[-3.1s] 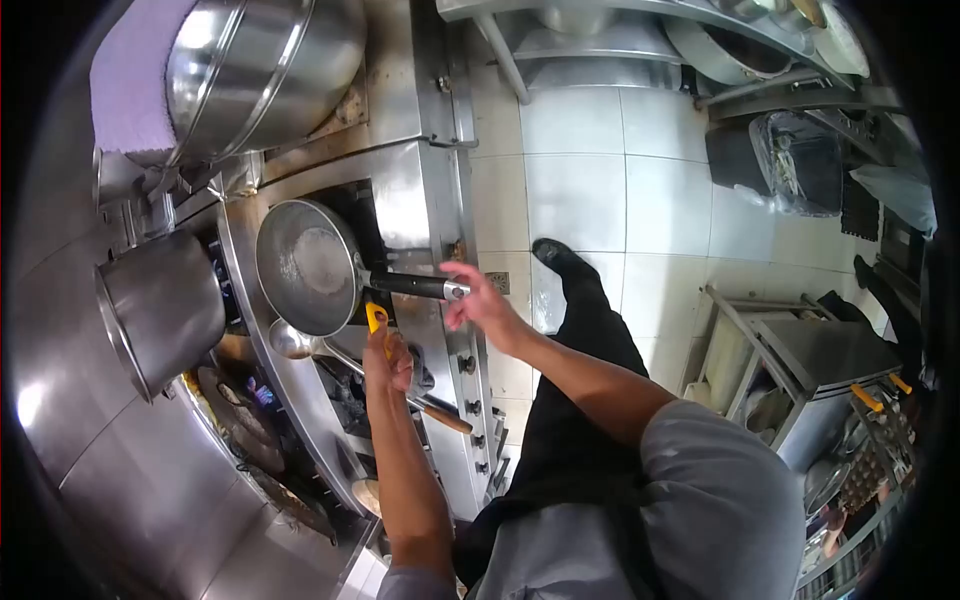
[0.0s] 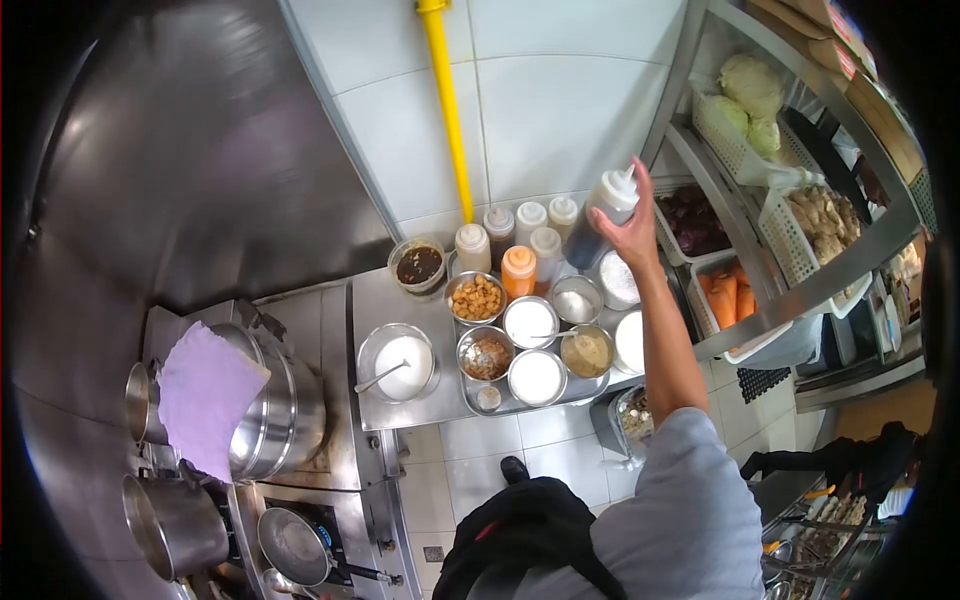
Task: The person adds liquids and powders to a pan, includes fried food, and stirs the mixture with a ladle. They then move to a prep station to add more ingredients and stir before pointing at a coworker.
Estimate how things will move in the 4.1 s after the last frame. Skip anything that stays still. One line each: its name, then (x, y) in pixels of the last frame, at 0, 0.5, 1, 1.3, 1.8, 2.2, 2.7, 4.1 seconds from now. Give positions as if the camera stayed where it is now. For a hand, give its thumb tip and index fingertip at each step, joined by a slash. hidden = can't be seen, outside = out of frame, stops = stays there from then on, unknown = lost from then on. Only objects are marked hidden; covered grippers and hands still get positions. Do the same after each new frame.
squeeze bottle of dark sauce: hidden (570, 374) (400, 490) (355, 550) (298, 589) outside outside (288, 598)
steel ladle with wooden handle: (297, 591) outside outside outside stops

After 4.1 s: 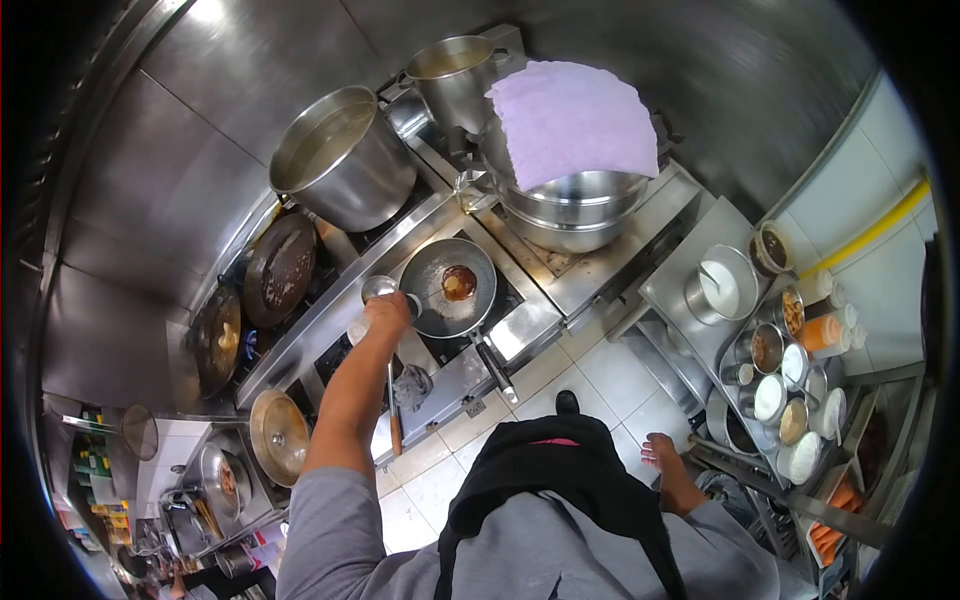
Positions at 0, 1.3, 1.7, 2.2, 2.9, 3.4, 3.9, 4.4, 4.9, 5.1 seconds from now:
squeeze bottle of dark sauce: (384, 318) (398, 318) (391, 318) (388, 325) (414, 365) (424, 369) (423, 364) (439, 368) (755, 354) (855, 375)
left hand: (403, 319)/(394, 303) (416, 321)/(409, 304) (405, 322)/(402, 307) (404, 325)/(399, 313) (426, 360)/(400, 337) (436, 368)/(409, 344) (434, 361)/(410, 337) (456, 365)/(427, 341) (751, 386)/(750, 322) (826, 379)/(851, 338)
right hand: (647, 435)/(646, 435) (656, 418)/(655, 418) (651, 455)/(649, 454) (642, 495)/(641, 494) (686, 458)/(683, 456) (684, 431)/(682, 428) (663, 443)/(663, 434) (666, 424)/(664, 411) (747, 380)/(776, 341) (840, 380)/(861, 365)

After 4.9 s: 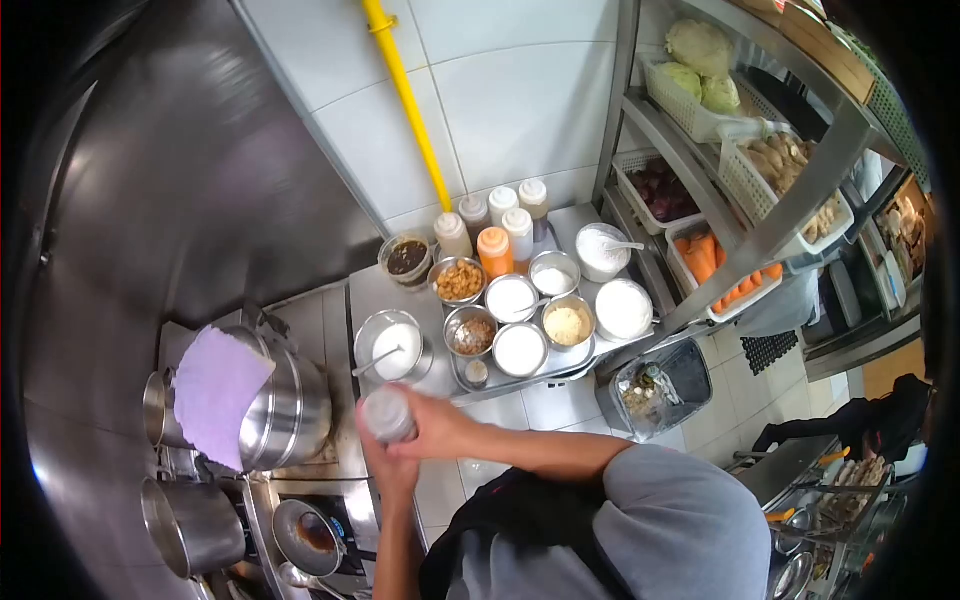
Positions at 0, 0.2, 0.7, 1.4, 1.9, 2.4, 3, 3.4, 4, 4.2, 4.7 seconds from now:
squeeze bottle of dark sauce: (390, 417) (501, 272) (550, 212) stops
steel bowl of fried garlic cloves: (459, 280) (459, 280) (465, 279) (465, 281) (424, 325) (360, 442) (421, 418) (484, 353) (518, 330) (513, 322) (476, 304)
pinch of fried garlic cloves: hidden hidden hidden hidden (434, 325) (342, 452) (312, 533) stops
pinch of brown fried aromatics: hidden hidden hidden hidden hidden hidden hidden hidden (459, 285) (450, 276) (419, 278)
left hand: (417, 435)/(363, 406) (475, 327)/(443, 276) (459, 280)/(462, 263) (469, 285)/(475, 268) (431, 318)/(428, 307) (310, 473)/(306, 467) (282, 530)/(285, 528) (420, 303)/(423, 298) (453, 286)/(452, 286) (451, 282)/(449, 279) (415, 281)/(417, 277)
right hand: (397, 446)/(393, 386) (489, 304)/(505, 249) (544, 224)/(561, 198) (469, 284)/(476, 283) (441, 324)/(452, 321) (376, 438)/(376, 432) (444, 419)/(437, 407) (518, 356)/(520, 347) (552, 335)/(554, 325) (544, 328)/(548, 319) (503, 311)/(512, 309)

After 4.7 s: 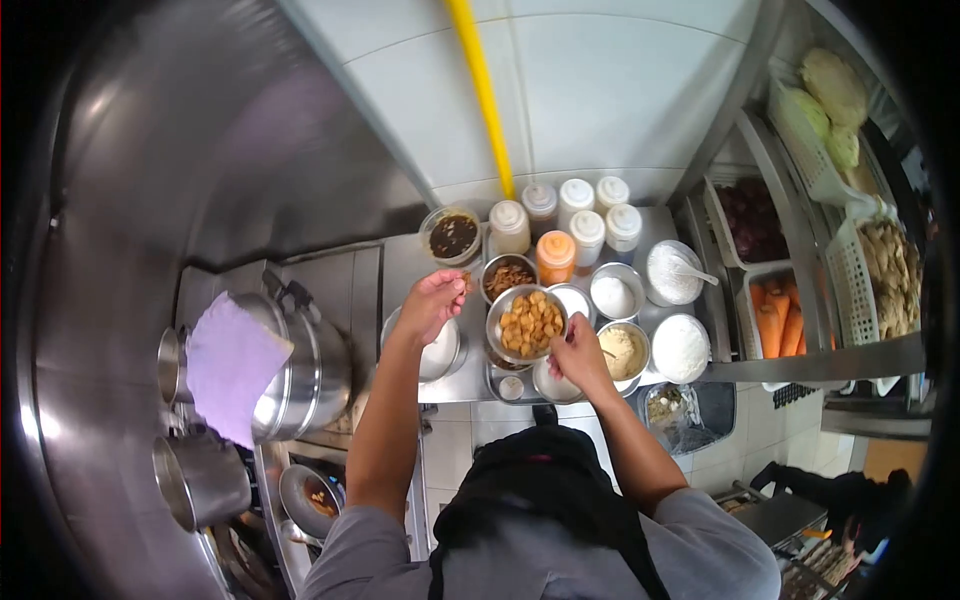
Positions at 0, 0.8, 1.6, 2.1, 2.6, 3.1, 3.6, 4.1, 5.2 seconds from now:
steel bowl of fried garlic cloves: (526, 324) (501, 283) (501, 283) hidden hidden hidden hidden hidden hidden
long-handled wire mesh strainer: hidden hidden outside outside outside outside (297, 576) (281, 529) outside
browned fried meat pieces: outside outside outside outside outside outside (295, 565) (304, 517) (318, 503)
pinch of brown fried aromatics: (465, 282) (307, 504) hidden hidden hidden hidden hidden hidden hidden
left hand: (460, 286)/(462, 281) (305, 507)/(304, 502) outside outside outside outside outside (313, 597)/(313, 594) outside
right hand: (556, 339)/(566, 338) (443, 398)/(457, 385) (468, 519)/(469, 513) (564, 565)/(566, 563) outside (523, 588)/(526, 584) (415, 528)/(418, 524) (487, 517)/(491, 517) (509, 577)/(513, 572)

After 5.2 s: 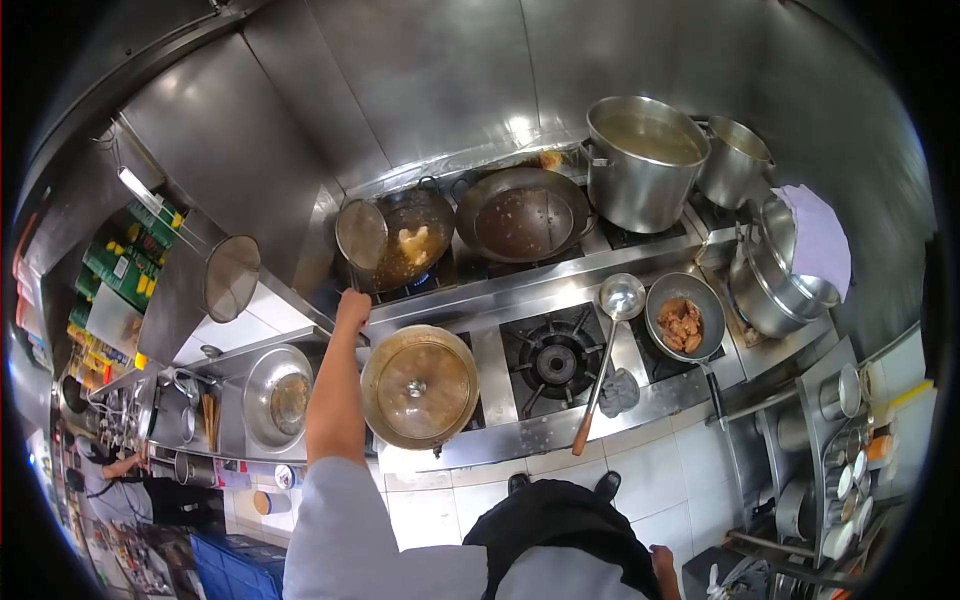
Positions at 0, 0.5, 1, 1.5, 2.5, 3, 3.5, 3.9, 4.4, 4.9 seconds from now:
long-handled wire mesh strainer: (362, 234) (392, 227) (392, 227) (389, 237) (395, 220) (386, 242) (389, 231) (387, 219) (366, 200) (384, 249)
pale golden battered pieces: (414, 244) (415, 250) (404, 252) (413, 240) (420, 252) (408, 239) (417, 244) (413, 249) (397, 255) (408, 244)
left hand: (364, 297)/(365, 298) (356, 301)/(355, 296) (356, 307)/(352, 297) (373, 294)/(378, 291) (357, 291)/(355, 286) (378, 294)/(379, 292) (359, 292)/(362, 293) (343, 300)/(340, 294) (337, 291)/(334, 285) (378, 295)/(379, 294)
right hand: (653, 544)/(652, 544) (627, 559)/(624, 558) (641, 526)/(640, 526) (628, 550)/(626, 550) (635, 534)/(633, 533) (629, 551)/(627, 550) (636, 536)/(634, 534) (630, 542)/(629, 541) stops

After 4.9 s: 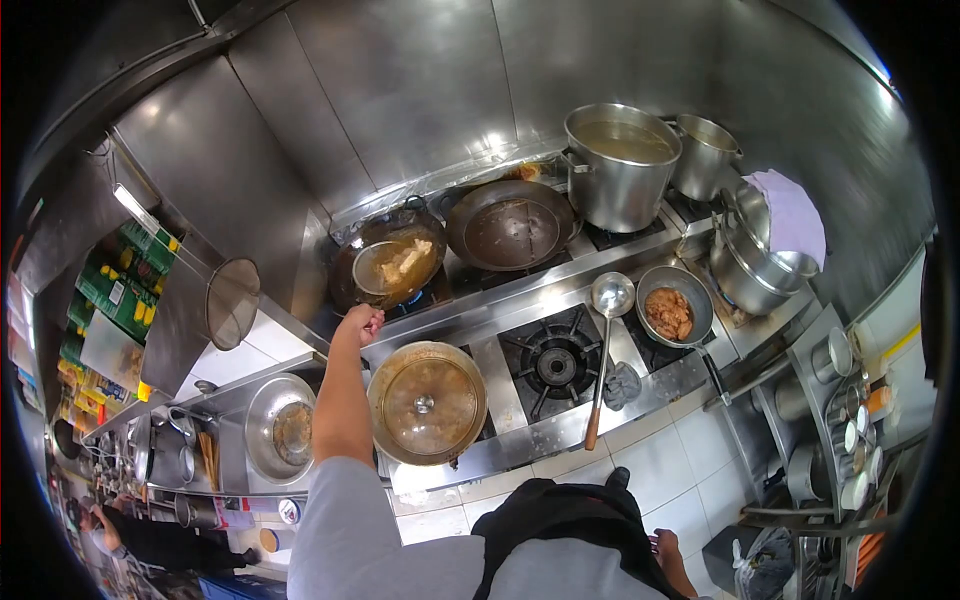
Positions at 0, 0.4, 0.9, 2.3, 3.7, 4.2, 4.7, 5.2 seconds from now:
gray frying pan with black handle: (674, 306) (674, 306) (674, 306) (674, 306) (673, 308) (687, 324) (679, 314) (669, 299)
steel ladle with wooden handle: (605, 354) (605, 354) (605, 354) (605, 354) (680, 338) (703, 363) (694, 342) (685, 322)
long-handled wire mesh strainer: (382, 267) (392, 254) (373, 242) (422, 261) (439, 251) stops
browned fried meat pieces: (667, 313) (667, 313) (667, 313) (667, 313) (669, 319) (680, 315) (665, 288) (655, 270)
left hand: (379, 313)/(380, 313) (382, 308)/(385, 305) (361, 304)/(357, 301) (473, 305)/(463, 292) (656, 385)/(658, 358) (692, 434)/(684, 408) (693, 415)/(687, 387) (683, 397)/(678, 370)
right hand: (656, 530)/(653, 531) (653, 529)/(651, 529) (654, 526)/(652, 527) (652, 538)/(649, 540) (714, 388)/(710, 397) (733, 400)/(737, 399) (735, 393)/(736, 390) (725, 384)/(726, 380)

